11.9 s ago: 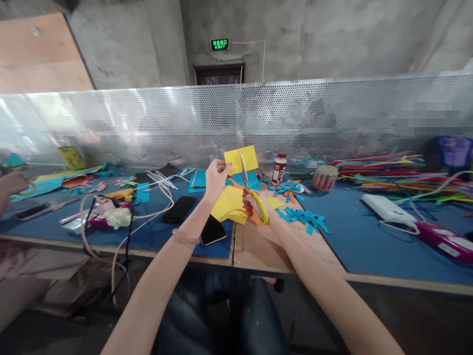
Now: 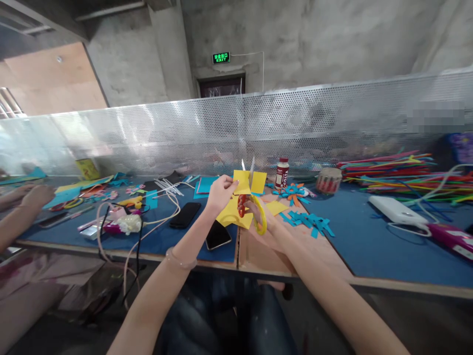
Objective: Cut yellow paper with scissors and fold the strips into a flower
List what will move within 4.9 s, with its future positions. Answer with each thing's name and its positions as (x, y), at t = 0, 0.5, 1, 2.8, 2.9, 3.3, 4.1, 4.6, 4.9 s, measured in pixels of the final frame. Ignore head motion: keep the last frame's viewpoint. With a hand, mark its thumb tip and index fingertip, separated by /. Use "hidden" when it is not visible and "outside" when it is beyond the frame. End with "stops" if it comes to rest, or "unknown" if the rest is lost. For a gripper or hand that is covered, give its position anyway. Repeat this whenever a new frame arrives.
scissors with red and yellow handles: (249, 197) (248, 197) (248, 197) (256, 211) (257, 212) (257, 217) stops
small folded yellow paper: (248, 181) (247, 183) (247, 182) (235, 188) (237, 190) (241, 196) (237, 199) (243, 200) (242, 201)
left hand: (239, 182)/(234, 187) (239, 182)/(234, 187) (239, 183)/(235, 187) (234, 188)/(234, 189) (236, 190)/(237, 191) (241, 195)/(244, 197) (239, 192)/(244, 192) (245, 200)/(247, 204) (244, 201)/(247, 194)

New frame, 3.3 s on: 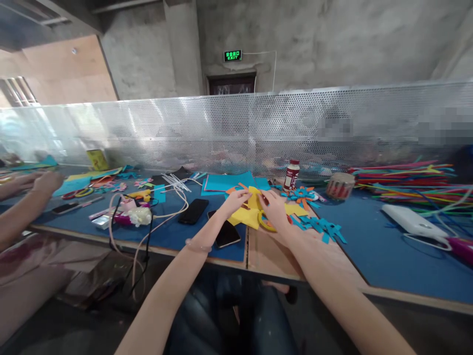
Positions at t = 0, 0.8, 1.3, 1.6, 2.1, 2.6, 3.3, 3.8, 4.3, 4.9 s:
left hand: (253, 194)/(255, 197) (251, 191)/(255, 192) (256, 200)/(257, 204) (255, 201)/(257, 194) (257, 204)/(257, 202) (257, 205)/(259, 204) (257, 205)/(258, 204) (257, 204)/(258, 204) (257, 204)/(258, 204) (254, 199)/(255, 199)
right hand: (260, 196)/(257, 192) (254, 206)/(249, 194) (257, 196)/(256, 196) (256, 198)/(254, 200) (259, 195)/(257, 198) (257, 197)/(256, 197) (259, 197)/(257, 197) stops

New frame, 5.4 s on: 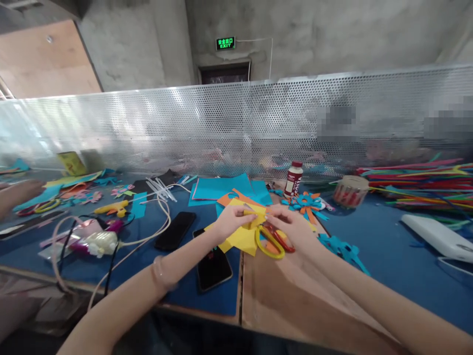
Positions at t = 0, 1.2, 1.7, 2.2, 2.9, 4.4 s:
small folded yellow paper: (257, 214) (264, 240) (264, 241) (263, 241) (264, 244) (265, 252)
left hand: (258, 217)/(259, 216) (263, 236)/(263, 241) (263, 237)/(262, 242) (263, 236)/(263, 242) (264, 237)/(260, 246) (266, 247)/(260, 251)
right hand: (267, 217)/(268, 219) (274, 234)/(272, 243) (274, 235)/(274, 244) (273, 235)/(273, 243) (273, 233)/(274, 243) (271, 234)/(276, 249)

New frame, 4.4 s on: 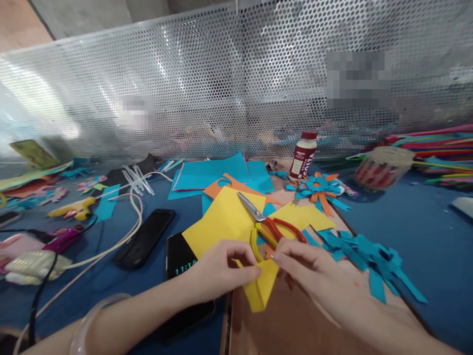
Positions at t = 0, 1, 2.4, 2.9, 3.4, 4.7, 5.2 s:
scissors with red and yellow handles: (265, 224) (265, 224) hidden (279, 289) stops
small folded yellow paper: (262, 282) (259, 303) (217, 233) (221, 233) (218, 235) (221, 230) (222, 228)
large yellow paper sheet: (224, 223) (224, 223) (213, 221) (201, 227) stops
rectangular yellow paper offcut: (294, 218) (294, 218) (294, 218) (280, 222) (243, 228) (243, 240) (243, 240)
blue and orange paper flower: (319, 187) (319, 187) (319, 187) (319, 187) (319, 187) (319, 187) (332, 189)
bunch of blue paper strips: (366, 256) (366, 256) (366, 256) (366, 256) (381, 263) hidden hidden
left hand: (263, 273)/(254, 276) (266, 264)/(253, 275) (219, 218)/(213, 228) (221, 222)/(216, 231) (221, 223)/(218, 229) (219, 228)/(223, 225) (220, 228)/(223, 224)
right hand: (271, 253)/(279, 274) (261, 293)/(284, 323) unknown

